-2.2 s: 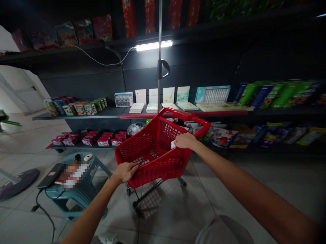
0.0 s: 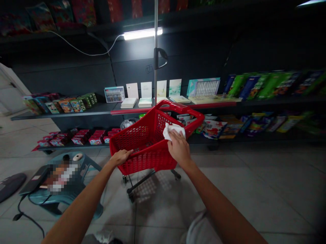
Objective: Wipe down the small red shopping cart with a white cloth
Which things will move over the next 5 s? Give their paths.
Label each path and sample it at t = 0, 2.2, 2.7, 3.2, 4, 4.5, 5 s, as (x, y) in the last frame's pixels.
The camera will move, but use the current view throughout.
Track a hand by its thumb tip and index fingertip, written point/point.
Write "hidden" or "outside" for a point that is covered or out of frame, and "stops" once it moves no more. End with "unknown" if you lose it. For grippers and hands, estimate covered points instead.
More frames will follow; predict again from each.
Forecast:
white cloth: (173, 131) (142, 173) (187, 148) (140, 171) (195, 145) (170, 170) (130, 177)
left hand: (131, 152)/(130, 156) (129, 156)/(134, 151) stops
right hand: (170, 140)/(167, 132) (150, 163)/(147, 166) (188, 147)/(184, 147) (141, 165)/(139, 165) (197, 145)/(193, 143) (174, 157)/(171, 160) (135, 171)/(136, 169)

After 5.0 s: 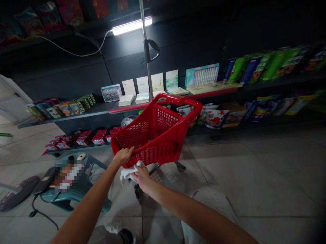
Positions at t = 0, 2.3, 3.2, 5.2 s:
small red shopping cart: (152, 136) (147, 135) (148, 141) (139, 138)
white cloth: (130, 172) (187, 131) (166, 125) (151, 142)
left hand: (130, 153)/(133, 148) (143, 138)/(141, 143) (128, 140)/(129, 143) (139, 141)/(138, 134)
right hand: (134, 166)/(136, 164) (190, 132)/(187, 129) (169, 141)/(167, 133) (161, 142)/(152, 141)

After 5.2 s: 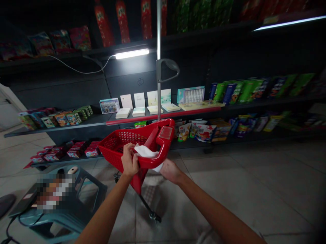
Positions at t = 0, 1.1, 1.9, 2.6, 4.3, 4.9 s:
small red shopping cart: (137, 150) (139, 148) (133, 152) (132, 154) (133, 157) (130, 160)
white cloth: (148, 155) (159, 144) (165, 131) (162, 134) (172, 117) (137, 124)
left hand: (136, 154)/(135, 146) (133, 150)/(130, 156) (116, 158)/(111, 161) (109, 154)/(109, 159) (125, 161)/(132, 154) (111, 153)/(121, 148)
right hand: (156, 155)/(148, 153) (161, 161)/(148, 151) (170, 140)/(162, 132) (167, 139)/(161, 134) (182, 114)/(176, 115) (145, 114)/(141, 115)

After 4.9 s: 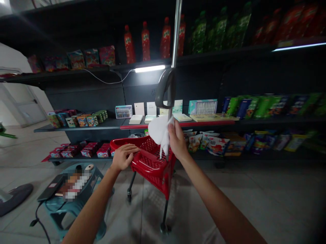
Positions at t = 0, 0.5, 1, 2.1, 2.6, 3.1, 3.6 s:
small red shopping cart: (149, 161) (151, 155) (151, 159) (150, 157) (151, 155) (154, 153) (153, 154)
white cloth: (160, 131) (146, 154) (136, 150) (188, 155) (158, 165) (145, 168) (161, 166)
left hand: (133, 153)/(140, 150) (122, 149)/(125, 143) (149, 159)/(151, 153) (145, 155)/(136, 157) (147, 154)/(139, 157) (151, 154)/(143, 156) (149, 153)/(142, 154)
right hand: (169, 124)/(164, 124) (151, 159)/(148, 157) (151, 163)/(143, 158) (184, 163)/(185, 160) (156, 168)/(158, 168) (143, 174)/(144, 170) (166, 167)/(168, 166)

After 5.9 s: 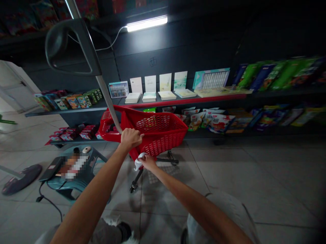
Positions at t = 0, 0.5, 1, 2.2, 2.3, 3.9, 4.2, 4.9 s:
small red shopping cart: (147, 133) (145, 135) (146, 133) (138, 131) stops
white cloth: (140, 161) (192, 124) (174, 132) (182, 131) (183, 128) (169, 165) (175, 157) (175, 164)
left hand: (144, 134)/(136, 137) (146, 133)/(136, 137) (142, 133)/(132, 136) (158, 141)/(152, 143) (157, 141)/(151, 144) stops
right hand: (138, 157)/(141, 156) (191, 129)/(192, 122) (178, 138)/(173, 130) (190, 135)/(185, 130) (191, 133)/(187, 127) (169, 159)/(170, 160) (175, 150)/(175, 150) (173, 152)/(174, 151)

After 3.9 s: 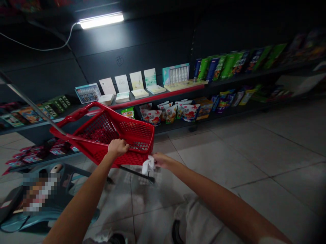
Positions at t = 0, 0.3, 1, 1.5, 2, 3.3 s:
small red shopping cart: (110, 138) (110, 136) (110, 135) (114, 143) (123, 148) (131, 145)
white cloth: (148, 165) (152, 155) (154, 161) (153, 130) (146, 134) (147, 140)
left hand: (128, 145)/(124, 149) (130, 143)/(127, 147) (130, 144)/(126, 149) (126, 153)/(123, 158) (120, 160)/(124, 153) (110, 140)/(104, 130)
right hand: (148, 158)/(148, 159) (151, 148)/(151, 149) (150, 150)/(151, 149) (157, 135)/(153, 129) (150, 140)/(147, 133) (149, 146)/(144, 142)

